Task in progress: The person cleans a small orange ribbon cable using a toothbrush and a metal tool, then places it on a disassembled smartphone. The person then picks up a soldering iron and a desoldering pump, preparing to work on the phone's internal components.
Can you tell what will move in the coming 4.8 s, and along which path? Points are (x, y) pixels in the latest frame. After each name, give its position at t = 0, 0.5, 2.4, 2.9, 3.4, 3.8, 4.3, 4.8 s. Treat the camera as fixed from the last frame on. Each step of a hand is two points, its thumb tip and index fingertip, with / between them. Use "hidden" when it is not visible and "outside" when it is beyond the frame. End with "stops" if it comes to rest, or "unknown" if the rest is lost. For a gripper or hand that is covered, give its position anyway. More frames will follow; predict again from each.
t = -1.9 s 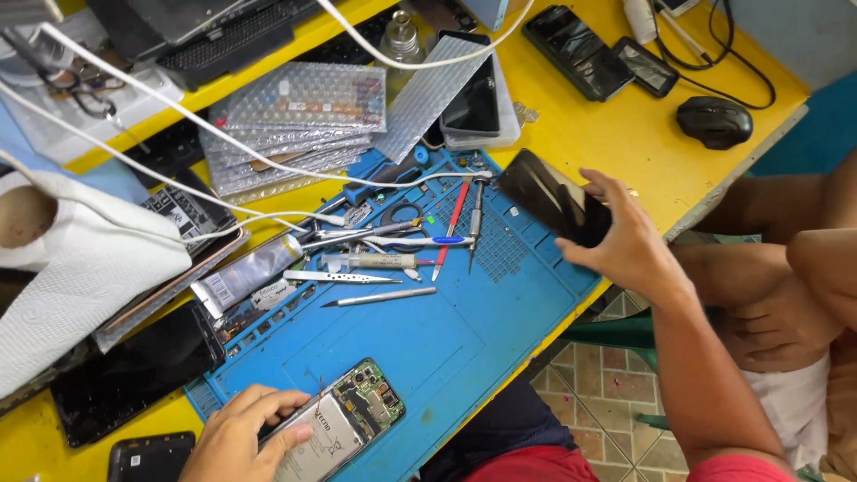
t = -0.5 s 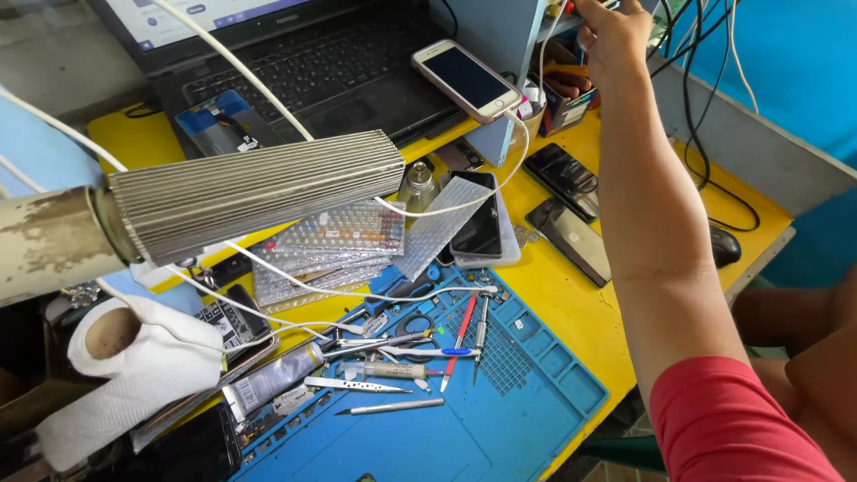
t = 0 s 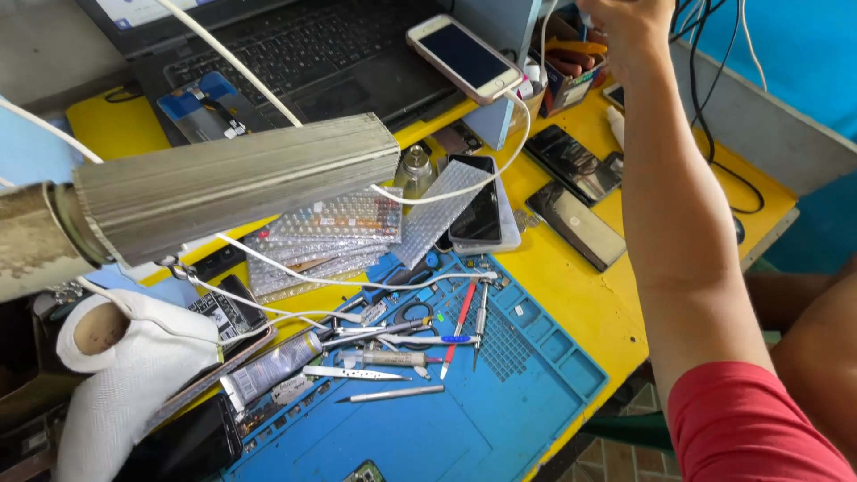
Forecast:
metal soldering iron stand with tray: hidden (730, 104) (572, 271) stops
soldering iron with light blue handle: hidden hidden (646, 461) outside outside outside outside outside
silver craft knife: (392, 394) (392, 394) (392, 394) (392, 394) (392, 394) (392, 394) (368, 399) (734, 386)
right hand: outside (724, 137)/(787, 108) outside (686, 478)/(616, 396) (664, 400)/(634, 406) (672, 407)/(677, 414) (401, 407)/(389, 409) (698, 377)/(710, 385)

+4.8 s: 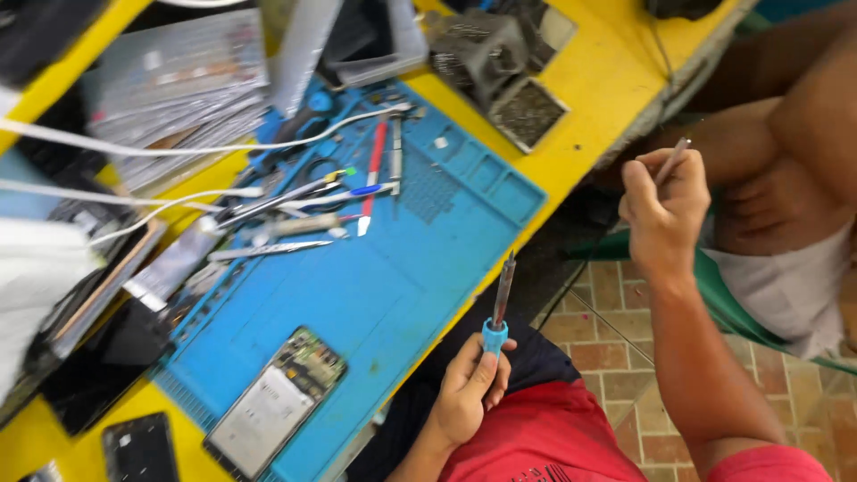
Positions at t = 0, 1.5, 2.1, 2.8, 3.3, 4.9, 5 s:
soldering iron with light blue handle: (494, 333) (554, 236) (549, 248) (556, 237) (560, 240) (473, 258) (378, 303)
silver craft knife: (668, 166) (629, 148) (624, 154) (627, 156) (620, 162) (426, 225) (426, 225)
left hand: (492, 349)/(512, 345) (551, 242)/(565, 259) (554, 263)/(547, 260) (549, 241)/(567, 258) (545, 239)/(577, 263) (474, 284)/(491, 268) (375, 335)/(396, 318)
right hand: (623, 164)/(635, 170) (647, 136)/(638, 132) (643, 139)/(636, 135) (648, 137)/(637, 135) (636, 141)/(638, 134) (525, 271)/(511, 264) (434, 312)/(429, 316)

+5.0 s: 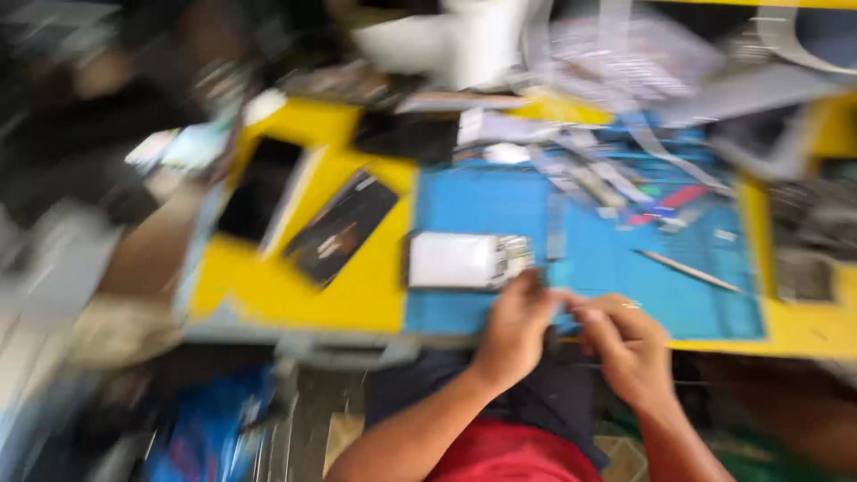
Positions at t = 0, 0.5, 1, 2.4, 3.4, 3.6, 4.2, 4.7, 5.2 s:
soldering iron with light blue handle: (558, 278) (442, 299) (428, 296) (450, 320) (459, 283) (441, 250) (467, 310) stops
long screwdriver with blue and black handle: hidden (498, 135) (547, 131) (672, 392) (660, 411) (669, 404) (669, 402) (680, 395) (673, 393)
left hand: (562, 293)/(573, 295) (435, 318)/(457, 303) (421, 307)/(456, 290) (458, 333)/(450, 305) (491, 297)/(493, 301) (479, 266)/(474, 258) (460, 313)/(484, 323) (462, 317)/(478, 325) (464, 318)/(478, 319)
right hand: (594, 313)/(580, 317) (539, 145)/(505, 128) (566, 147)/(557, 115) (677, 412)/(668, 359) (678, 448)/(663, 380) (678, 437)/(672, 377) (674, 431)/(670, 368) (684, 420)/(683, 359) (681, 417)/(676, 357)

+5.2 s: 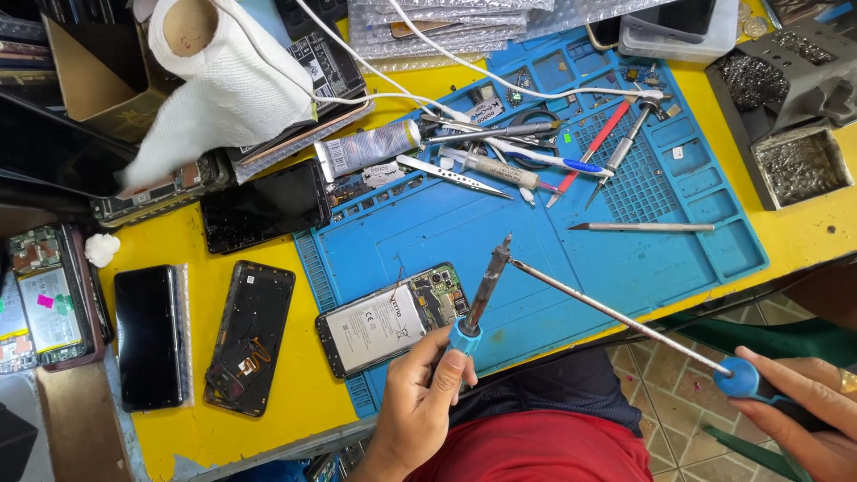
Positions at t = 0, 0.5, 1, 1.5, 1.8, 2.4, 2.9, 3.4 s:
long screwdriver with blue and black handle: (737, 378) (766, 380) (770, 379) (766, 377) (767, 377) (767, 364) (765, 371) (768, 378)
left hand: (457, 350)/(479, 339) (454, 355)/(457, 325) (451, 352)/(453, 323) (449, 354)/(452, 325) (448, 354)/(452, 325) (451, 348)/(455, 321) (454, 351)/(457, 323) (455, 355)/(458, 328)
right hand: (743, 413)/(743, 343) (778, 409)/(765, 344) (781, 417)/(776, 343) (772, 420)/(770, 339) (778, 424)/(775, 344) (773, 410)/(782, 333) (769, 412)/(781, 342) (770, 416)/(782, 347)

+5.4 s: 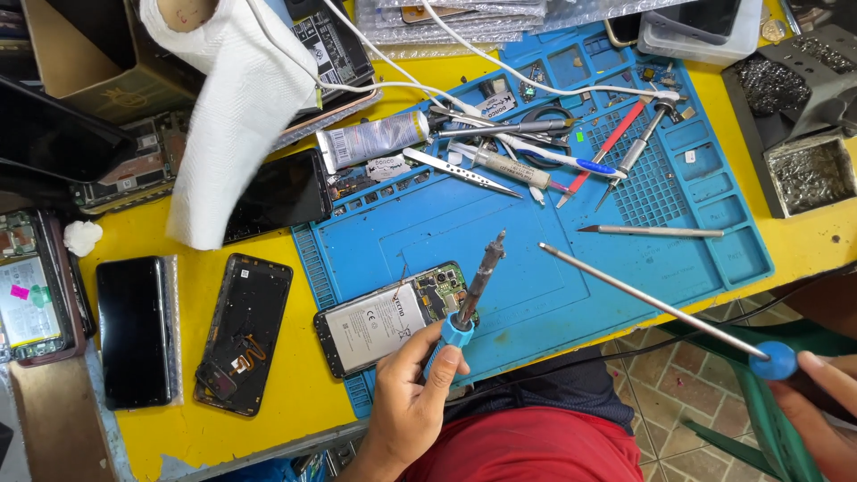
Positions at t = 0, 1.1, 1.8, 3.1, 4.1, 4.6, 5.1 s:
soldering iron with light blue handle: (458, 331) (460, 335) (455, 335) (443, 334) (436, 326) (439, 328) (447, 327)
long screwdriver with blue and black handle: (773, 360) (779, 369) hidden (598, 266) (719, 339) (719, 342) (747, 344)
left hand: (453, 351)/(462, 328) (456, 357)/(459, 330) (452, 353)/(457, 328) (458, 364)/(438, 337) (423, 342)/(460, 327) (426, 342)/(462, 329) (433, 339)/(453, 367)
right hand: (773, 402)/(805, 349) (807, 415)/(787, 381) unknown

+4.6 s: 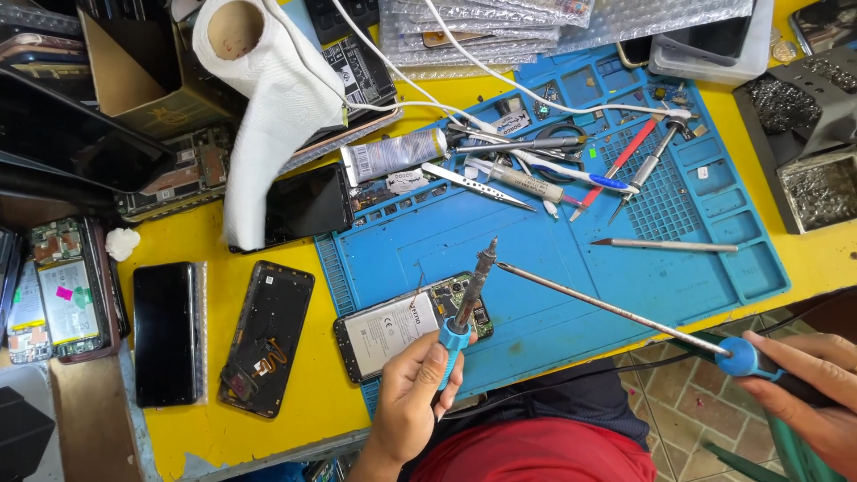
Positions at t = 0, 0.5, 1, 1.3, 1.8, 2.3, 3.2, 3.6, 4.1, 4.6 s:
soldering iron with light blue handle: (455, 335) (463, 334) (468, 335) (473, 337) (469, 335) stops
long screwdriver with blue and black handle: (737, 356) (766, 359) (765, 366) (771, 374) (765, 366) (761, 366) (751, 363) stops
left hand: (443, 348)/(478, 337) (449, 346)/(468, 373) (459, 347)/(468, 382) (462, 350)/(469, 386) (460, 347)/(481, 364) (460, 348)/(464, 383) (458, 346)/(466, 377) (456, 346)/(466, 378) (457, 346)/(469, 374) (458, 344)/(472, 369)
right hand: (749, 393)/(754, 329) (784, 393)/(790, 327) (793, 393)/(771, 342) (802, 386)/(767, 353) (780, 405)/(764, 347) (769, 413)/(762, 345) (759, 417)/(750, 349) (757, 408)/(751, 341) (763, 415)/(759, 340) (766, 419)/(763, 335)

